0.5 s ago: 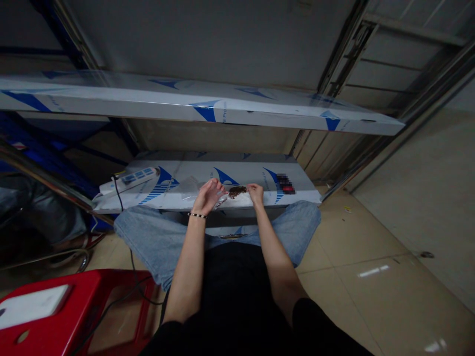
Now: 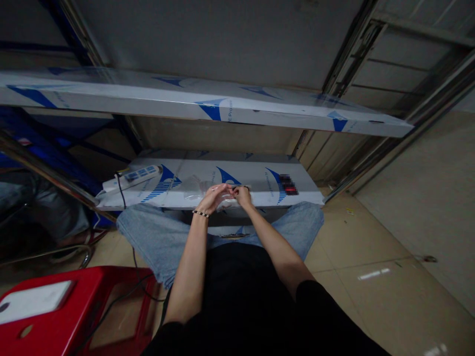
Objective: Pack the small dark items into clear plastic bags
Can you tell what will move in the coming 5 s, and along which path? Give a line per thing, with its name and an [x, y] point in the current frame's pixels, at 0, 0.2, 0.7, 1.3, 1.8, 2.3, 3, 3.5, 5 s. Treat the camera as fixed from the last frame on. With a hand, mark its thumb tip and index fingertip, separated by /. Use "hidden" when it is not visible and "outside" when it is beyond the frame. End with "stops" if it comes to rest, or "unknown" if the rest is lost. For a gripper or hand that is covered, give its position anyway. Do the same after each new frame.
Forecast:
small clear plastic bag: [226, 199] [226, 199] [225, 200] [226, 199] [229, 200] [228, 200] [226, 197] [220, 192] [236, 180]
left hand: [227, 187]/[232, 189] [228, 187]/[230, 191] [229, 189]/[231, 188] [237, 194]/[235, 193] [238, 195]/[238, 193] [239, 194]/[238, 193] [236, 193]/[237, 193] [224, 176]/[226, 172] [237, 191]/[233, 190]
right hand: [233, 195]/[232, 195] [232, 198]/[232, 198] [233, 199]/[233, 198] [229, 182]/[230, 182] [230, 185]/[230, 186] [229, 184]/[229, 186] [228, 182]/[228, 186] [224, 196]/[226, 196] [230, 186]/[232, 184]

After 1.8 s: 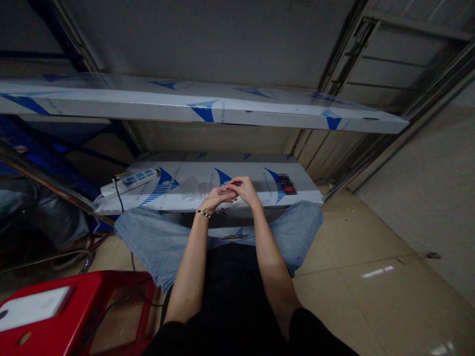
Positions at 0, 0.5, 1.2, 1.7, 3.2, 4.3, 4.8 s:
small clear plastic bag: [226, 201] [225, 200] [223, 198] [216, 193] [232, 180] [224, 171] [224, 168]
left hand: [235, 196]/[235, 194] [236, 195]/[235, 194] [233, 194]/[233, 193] [220, 177]/[222, 173] [233, 191]/[229, 191] [229, 184]/[227, 183] [228, 183]/[228, 179]
right hand: [227, 186]/[227, 187] [226, 185]/[225, 187] [224, 183]/[225, 187] [220, 197]/[223, 197] [226, 187]/[228, 185] [232, 180]/[233, 177] [234, 177]/[233, 175]

